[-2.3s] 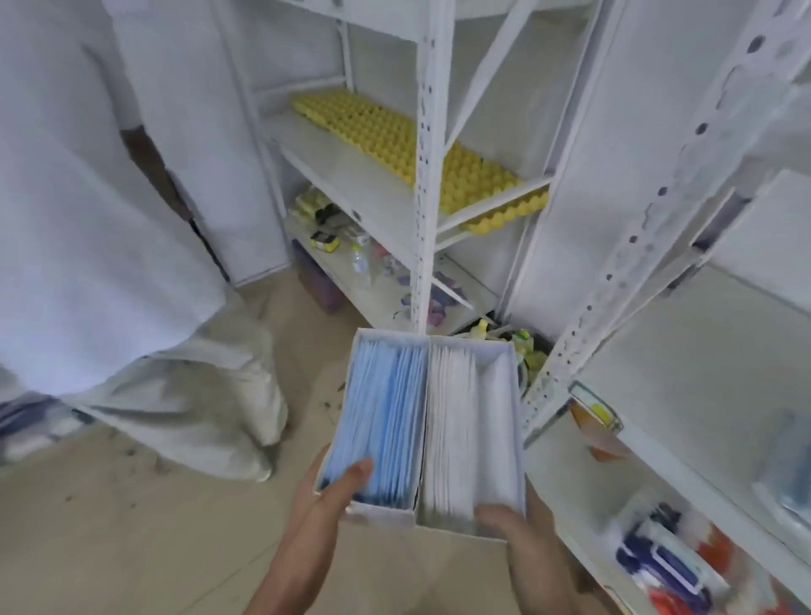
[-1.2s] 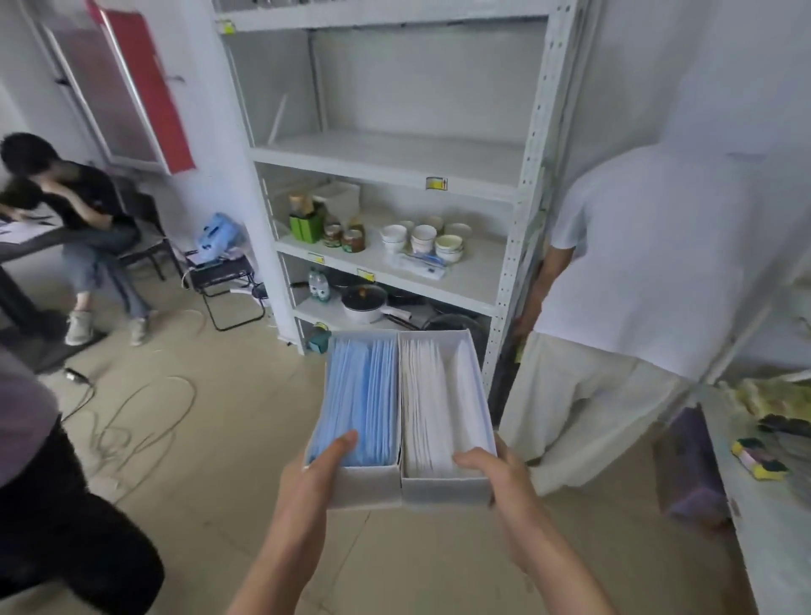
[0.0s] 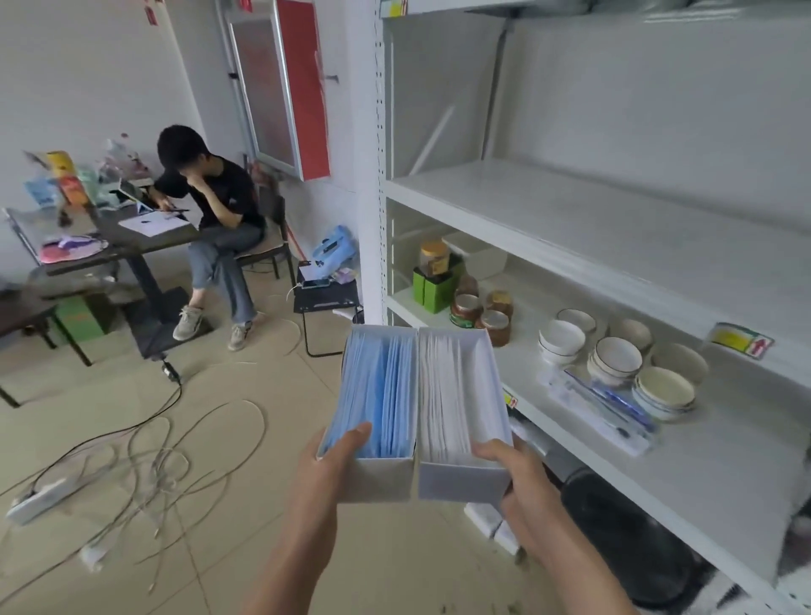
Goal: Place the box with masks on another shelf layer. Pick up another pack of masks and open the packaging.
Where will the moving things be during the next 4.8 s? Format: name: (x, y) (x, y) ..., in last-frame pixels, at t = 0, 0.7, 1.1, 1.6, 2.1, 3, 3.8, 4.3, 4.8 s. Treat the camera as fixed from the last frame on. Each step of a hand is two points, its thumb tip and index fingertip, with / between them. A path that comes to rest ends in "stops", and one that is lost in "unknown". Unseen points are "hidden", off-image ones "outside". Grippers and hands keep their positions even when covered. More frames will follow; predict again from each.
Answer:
white box of blue masks: (373, 410) (316, 258) (344, 200) (377, 164) (409, 130) (402, 119) hidden hidden hidden
white box of white masks: (463, 411) (357, 240) (370, 174) (400, 148) (425, 125) (428, 127) hidden hidden hidden
left hand: (367, 430)/(368, 424) (306, 254)/(307, 270) (336, 195)/(339, 205) unknown
right hand: (473, 451)/(468, 434) (371, 266)/(374, 269) (386, 207)/(387, 206) unknown

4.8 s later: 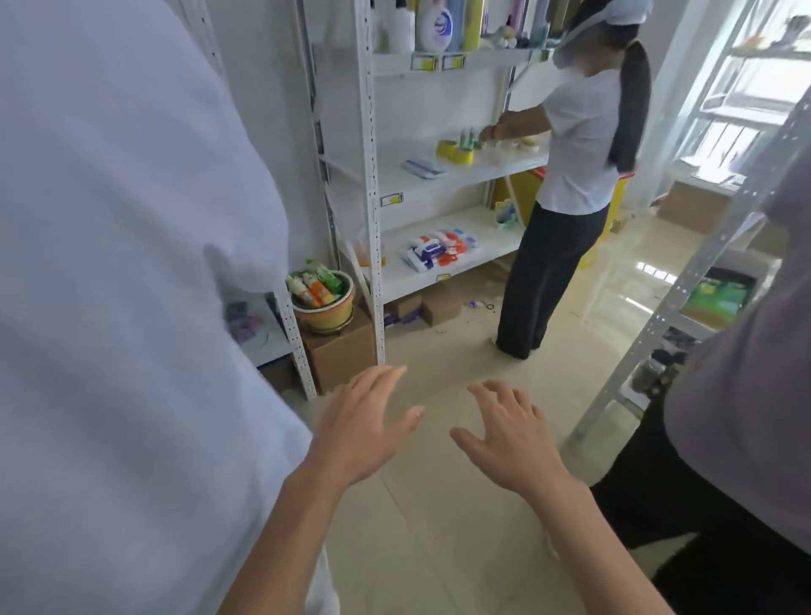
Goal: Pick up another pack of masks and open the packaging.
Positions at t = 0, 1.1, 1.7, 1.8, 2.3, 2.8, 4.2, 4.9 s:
plastic pack of blue masks: (419, 170) (419, 170) (419, 170) (419, 170) (419, 170) (415, 172) (369, 260) (399, 360)
plastic pack of blue masks: (430, 166) (430, 166) (430, 166) (430, 166) (430, 166) (429, 165) (380, 236) (337, 306)
left hand: (417, 405)/(401, 364) (427, 210)/(410, 198) (430, 164)/(417, 164) (425, 164)/(413, 164) (413, 168)/(406, 170) (432, 171)/(426, 172) (390, 253)/(377, 259) (408, 345)/(402, 370)
right hand: (454, 426)/(472, 383) (448, 222)/(454, 210) (447, 174)/(448, 170) (441, 171)/(442, 169) (436, 159)/(445, 160) (429, 167)/(439, 172) (402, 238)/(392, 237) (375, 304)/(345, 314)

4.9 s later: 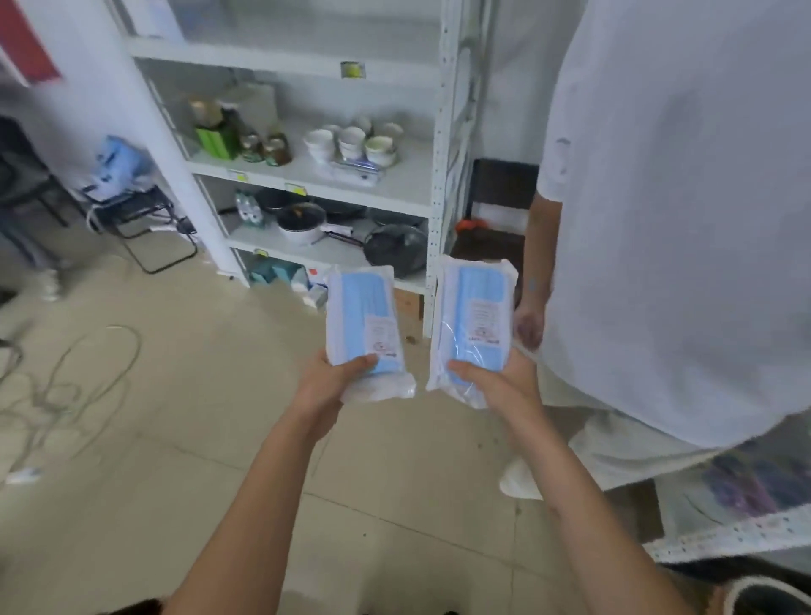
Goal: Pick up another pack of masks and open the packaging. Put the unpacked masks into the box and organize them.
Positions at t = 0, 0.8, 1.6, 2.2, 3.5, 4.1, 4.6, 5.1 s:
plastic pack of blue masks: (366, 332) (172, 242) (128, 148) (94, 92) (195, 22) (184, 13) (184, 13) hidden
plastic pack of blue masks: (475, 327) (254, 204) (189, 117) (137, 58) outside (201, 8) outside outside
left hand: (376, 361)/(368, 348) (184, 257)/(182, 255) (138, 158)/(132, 158) (97, 98)/(97, 101) (178, 7)/(191, 12) outside (149, 4)/outside outside
right hand: (449, 366)/(470, 343) (251, 238)/(275, 221) (191, 142)/(204, 134) (144, 84)/(162, 76) (202, 8)/(210, 23) (227, 19)/(239, 20) (211, 2)/(228, 18) outside

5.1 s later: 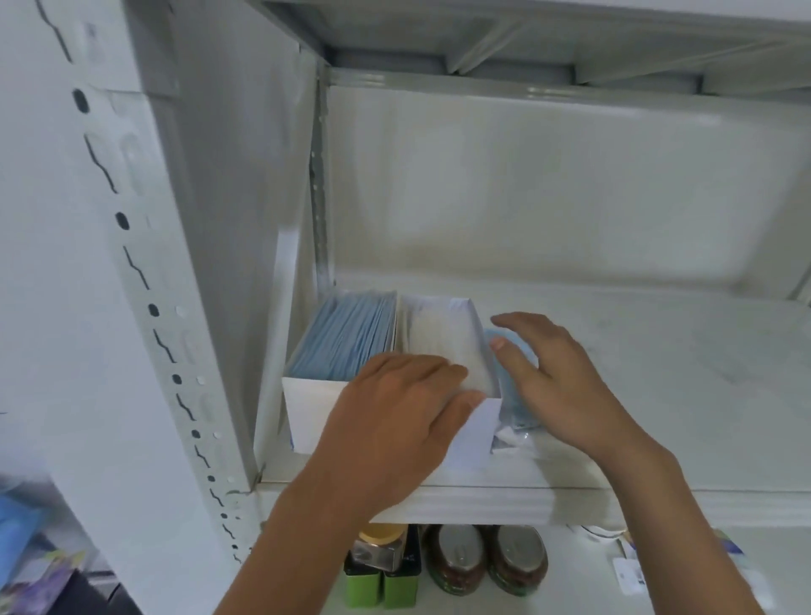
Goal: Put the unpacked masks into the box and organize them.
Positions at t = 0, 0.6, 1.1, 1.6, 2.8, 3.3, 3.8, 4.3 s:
left hand: (471, 392)/(463, 382) (438, 369)/(439, 351) (428, 360)/(451, 356) (426, 357)/(429, 352) (419, 357)/(440, 357) (437, 352)/(452, 338) (455, 367)/(448, 385) (461, 367)/(455, 381)
right hand: (497, 336)/(490, 322) (451, 355)/(454, 353) (466, 337)/(463, 360) (458, 334)/(479, 360) (468, 354)/(453, 332) (483, 348)/(457, 346) (481, 374)/(470, 338) (454, 380)/(479, 345)

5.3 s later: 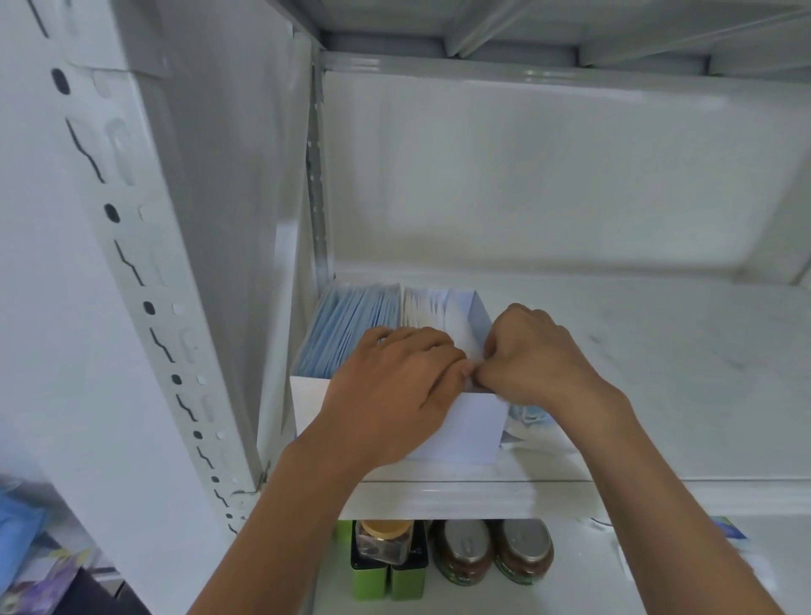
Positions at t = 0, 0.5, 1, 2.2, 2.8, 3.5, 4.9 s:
left hand: (456, 358)/(457, 369) (439, 361)/(448, 334) (449, 362)/(447, 348) (369, 359)/(370, 364) (353, 341)/(343, 340) (371, 334)/(352, 329) (350, 352)/(373, 331)
right hand: (475, 374)/(507, 362) (480, 320)/(472, 329) (469, 348)/(473, 326) (430, 343)/(403, 328) (387, 351)/(375, 350) (392, 357)/(375, 342) (371, 364)/(365, 353)

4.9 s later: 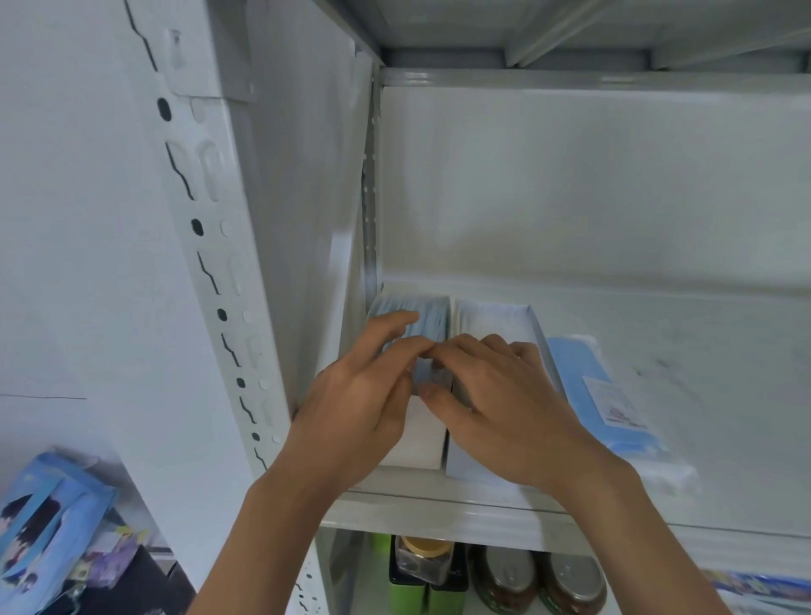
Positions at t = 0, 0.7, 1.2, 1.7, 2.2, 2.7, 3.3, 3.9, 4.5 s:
left hand: (402, 365)/(425, 344) (433, 377)/(436, 365) (421, 362)/(411, 367) (414, 359)/(416, 362) (396, 357)/(402, 374) (431, 356)/(418, 347) (418, 348)/(428, 354) (385, 356)/(403, 339) (400, 354)/(403, 365)
right hand: (424, 378)/(416, 366) (455, 371)/(437, 349) (440, 363)/(427, 380) (420, 377)/(417, 369) (416, 383)/(417, 360) (447, 398)/(445, 330) (424, 384)/(420, 358) (413, 404)/(411, 343) (415, 409)/(406, 354)

